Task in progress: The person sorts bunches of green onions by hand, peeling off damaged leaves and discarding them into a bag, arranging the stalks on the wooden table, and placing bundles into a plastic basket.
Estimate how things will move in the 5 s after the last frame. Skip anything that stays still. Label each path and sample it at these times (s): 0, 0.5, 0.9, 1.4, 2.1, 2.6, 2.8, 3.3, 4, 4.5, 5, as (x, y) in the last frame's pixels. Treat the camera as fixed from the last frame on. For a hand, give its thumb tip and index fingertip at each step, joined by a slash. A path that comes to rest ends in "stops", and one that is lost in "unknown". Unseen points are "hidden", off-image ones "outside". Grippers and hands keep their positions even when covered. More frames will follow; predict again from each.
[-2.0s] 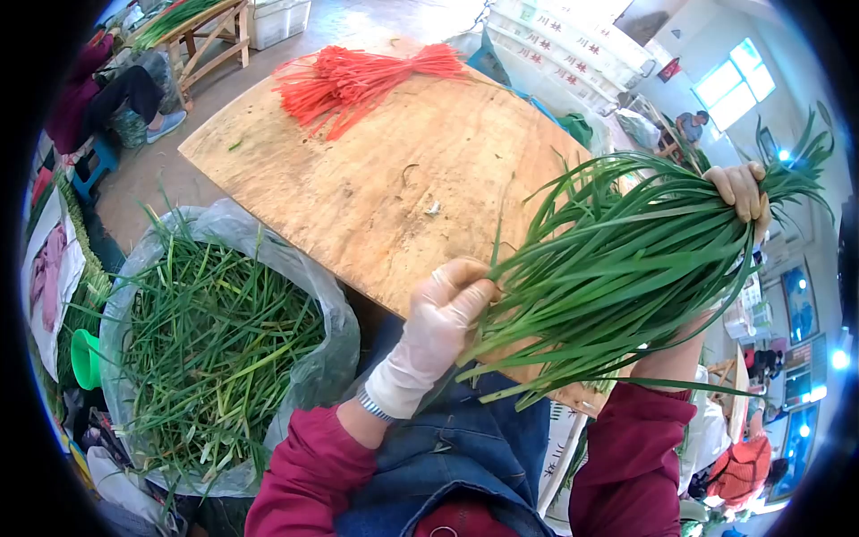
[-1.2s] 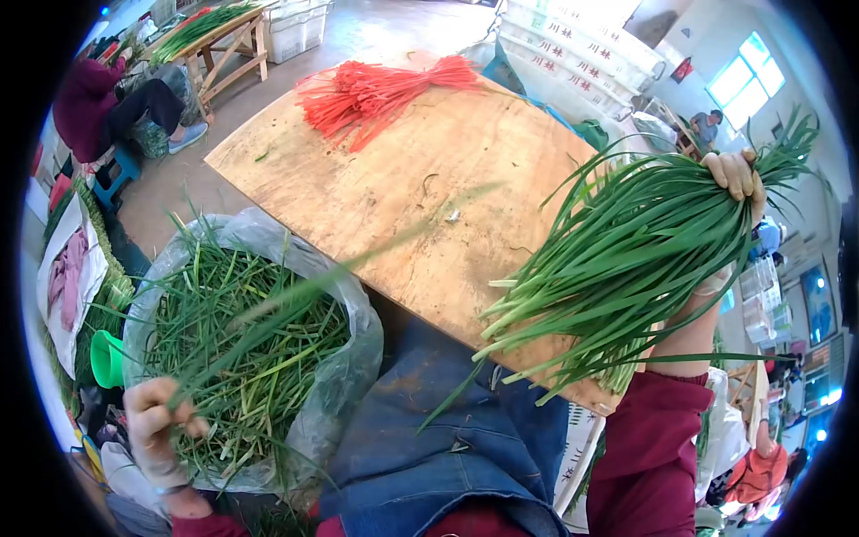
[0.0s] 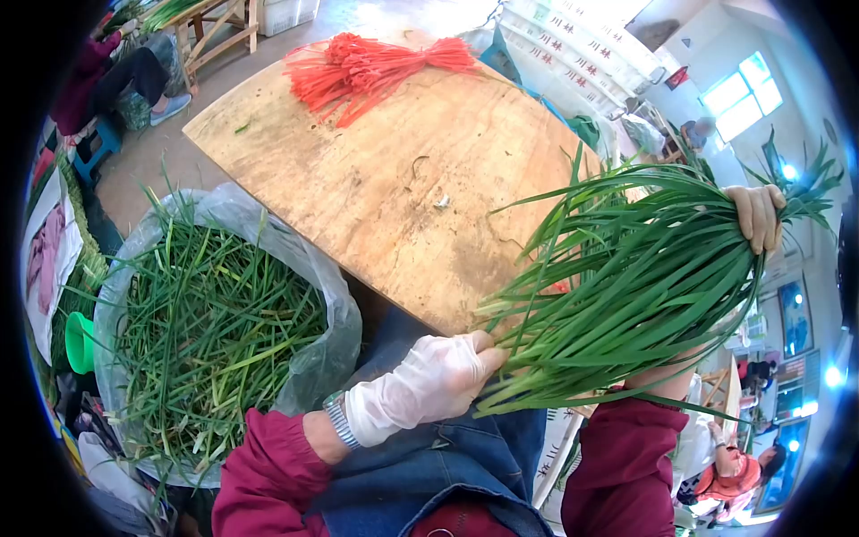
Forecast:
large bunch of green onions: (644, 279) (643, 284) (646, 286) (642, 278) (646, 278) (650, 288) (656, 289) (657, 294) (646, 291) (684, 288) (448, 229)
left hand: (481, 372)/(500, 356) (353, 390)/(366, 379) (482, 362)/(532, 322) (272, 436)/(275, 407) (425, 394)/(416, 393) (540, 229)/(541, 207) (347, 293)/(364, 282) (500, 307)/(494, 272) (448, 300)/(440, 293) (178, 335)/(182, 338) (142, 353)/(145, 349)
right hand: (783, 228)/(783, 200) (783, 230)/(783, 207) (785, 235)/(786, 214) (784, 231)/(783, 212) (790, 224)/(787, 198) (797, 247)/(798, 215) (790, 246)/(792, 222) (793, 251)/(796, 226) (779, 229)/(776, 203) (814, 133)/(794, 98) (496, 81)/(492, 89)

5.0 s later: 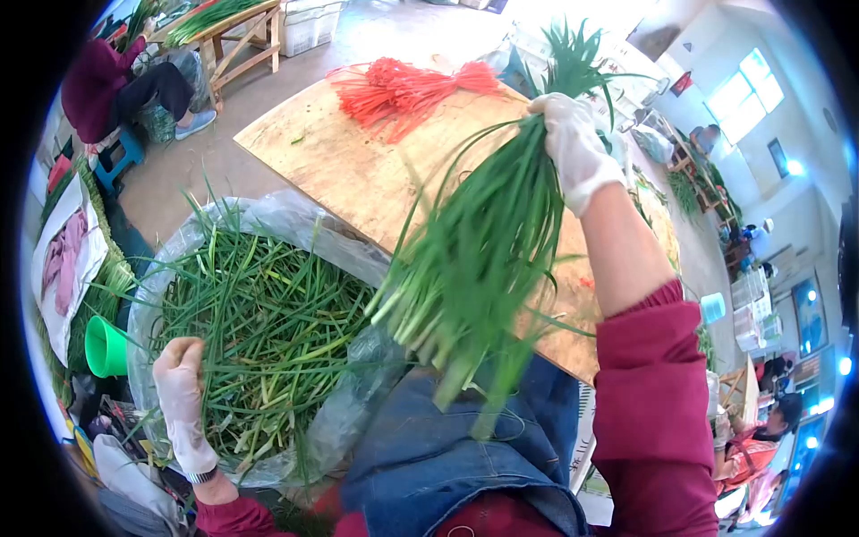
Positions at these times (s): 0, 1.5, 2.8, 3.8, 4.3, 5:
small bunch of green onions: hidden hidden hidden (518, 319) (542, 273) (633, 265)
left hand: (197, 345)/(199, 342) (433, 271)/(444, 276) (295, 410)/(271, 357) (429, 364)/(441, 387) (212, 382)/(180, 357) (170, 337)/(157, 311)
right hand: (536, 107)/(531, 113) (524, 335)/(512, 336) (414, 361)/(398, 338) (484, 353)/(473, 357) (527, 320)/(510, 312) (627, 296)/(609, 284)

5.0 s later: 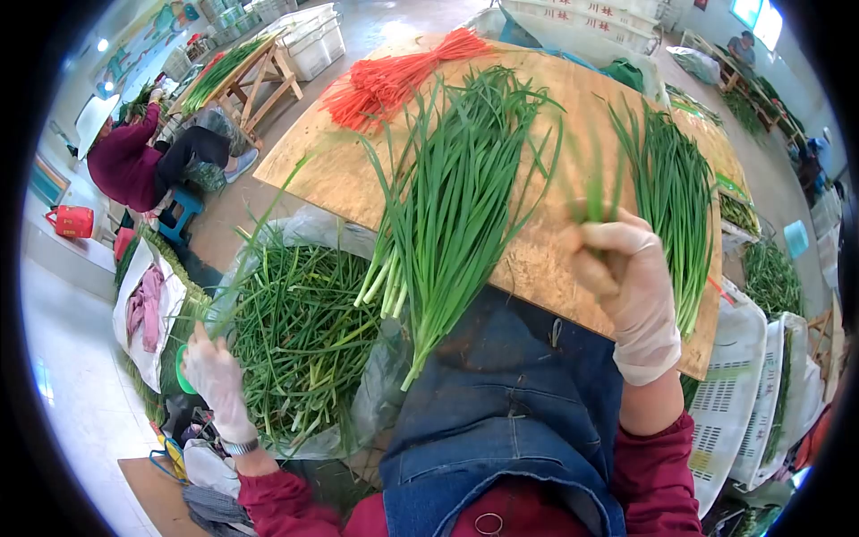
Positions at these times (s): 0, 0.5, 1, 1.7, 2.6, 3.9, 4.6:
small bunch of green onions: (593, 188) (496, 283) (513, 280) (542, 265) (568, 268) (543, 273) (548, 251)
left hand: (214, 335)/(203, 319) (435, 361)/(428, 350) (443, 339)/(446, 354) (481, 349)/(473, 354) (383, 348)/(390, 352) (482, 348)/(487, 352) (440, 313)/(425, 307)
right hand: (593, 230)/(567, 219) (454, 338)/(453, 347) (477, 327)/(470, 330) (499, 317)/(491, 326) (527, 310)/(519, 310) (486, 340)/(482, 337) (513, 303)/(498, 298)

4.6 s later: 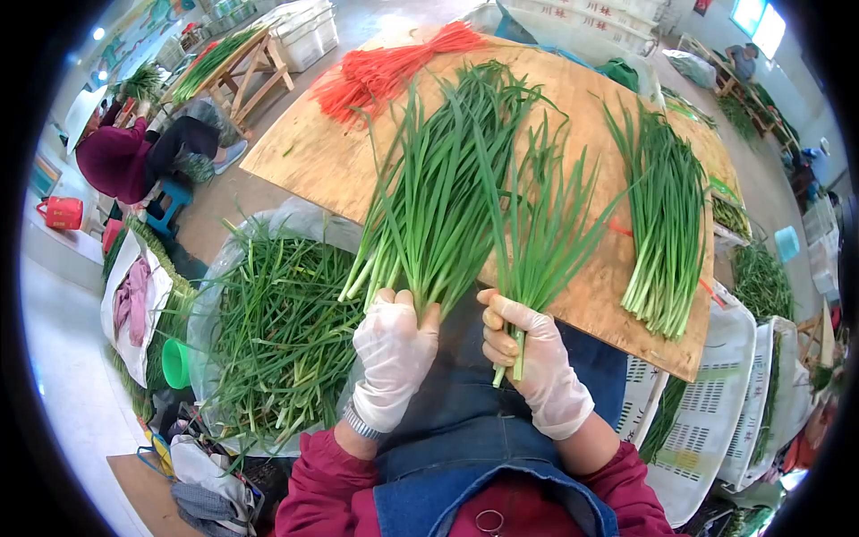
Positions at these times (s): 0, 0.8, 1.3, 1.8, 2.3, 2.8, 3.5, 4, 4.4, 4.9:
small bunch of green onions: (540, 248) (544, 266) (549, 267) (541, 260) (555, 247) (535, 248) (527, 255) (542, 253) (532, 258) (550, 253)
left hand: (426, 310)/(411, 304) (476, 320)/(470, 317) (480, 321)/(479, 322) (287, 343)/(307, 352) (427, 328)/(415, 316) (462, 372)/(452, 331) (474, 377)/(480, 348) (456, 354)/(455, 344) (488, 353)/(487, 353) (447, 325)/(440, 320)
right hand: (502, 301)/(487, 296) (494, 331)/(491, 330) (502, 325)/(490, 324) (518, 312)/(493, 306) (529, 303)/(512, 290) (490, 302)/(487, 302) (497, 315)/(478, 322) (516, 322)/(503, 315) (499, 323)/(488, 335) (530, 322)/(511, 316)

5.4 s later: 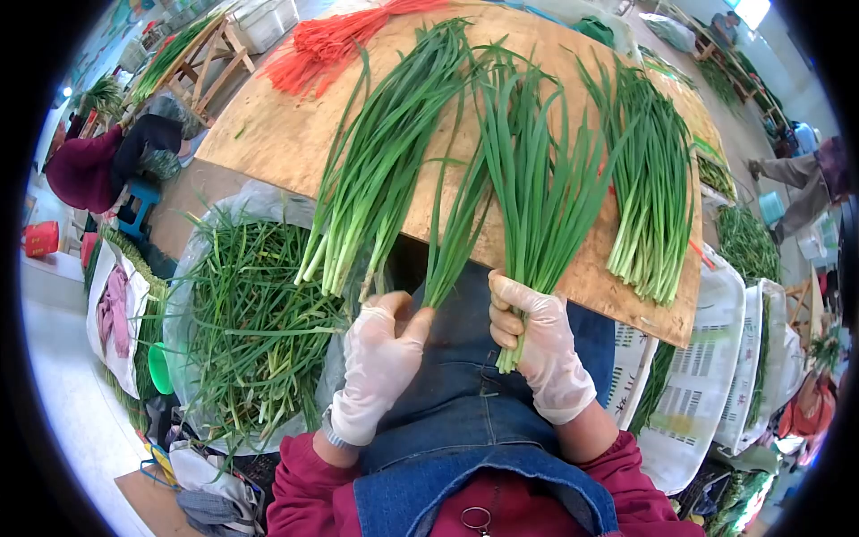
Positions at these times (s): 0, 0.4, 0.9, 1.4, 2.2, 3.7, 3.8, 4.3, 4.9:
small bunch of green onions: (540, 208) (545, 210) (538, 210) (511, 215) (516, 203) (491, 210) (492, 210) (505, 210) (510, 209)
left hand: (419, 311)/(408, 297) (457, 270)/(460, 264) (261, 320)/(250, 308) (459, 334)/(459, 342) (288, 355)/(286, 359) (426, 326)/(432, 334) (430, 328)/(433, 333) (443, 316)/(442, 327) (248, 356)/(252, 370)
right hand: (499, 281)/(497, 278) (512, 283)/(501, 282) (499, 286)/(494, 286) (470, 293)/(455, 297) (483, 280)/(460, 267) (441, 294)/(441, 295) (441, 293)/(438, 293) (450, 289)/(445, 289) (453, 284)/(453, 279)

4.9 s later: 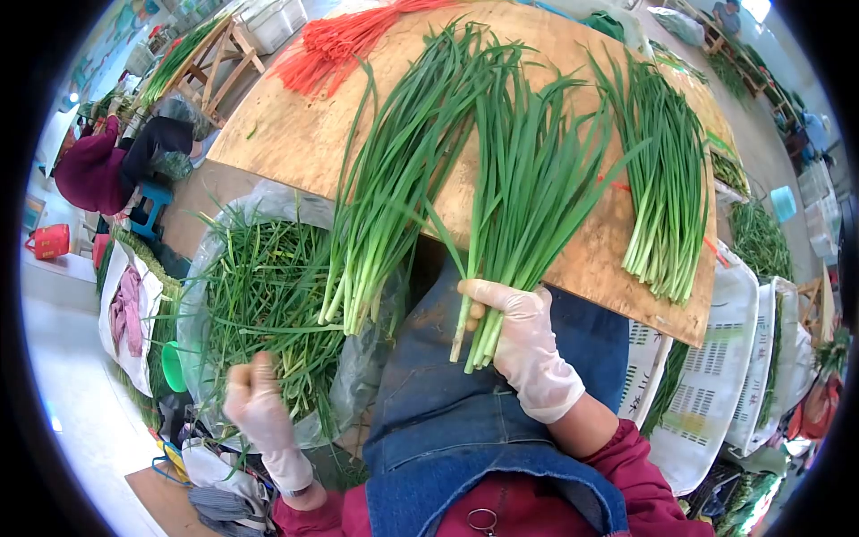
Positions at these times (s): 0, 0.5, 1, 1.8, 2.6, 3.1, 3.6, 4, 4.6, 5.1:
small bunch of green onions: (526, 208) (534, 209) (516, 208) (529, 195) outside hidden (512, 112) (495, 147) stops
single green onion stalk: hidden hidden hidden hidden hidden hidden hidden hidden (399, 254) (439, 208)
left hand: (262, 356)/(267, 370) (454, 329)/(447, 323) (463, 305)/(461, 308) (280, 394)/(288, 397) (399, 285)/(394, 272) (239, 351)/(226, 343) (302, 318)/(295, 313) (354, 309)/(340, 303) (391, 315)/(397, 323) (356, 351)/(357, 359)
right hand: (470, 284)/(470, 279) (480, 277)/(480, 270) (462, 286)/(462, 289) (481, 265)/(472, 265) (694, 133)/(618, 106) unknown

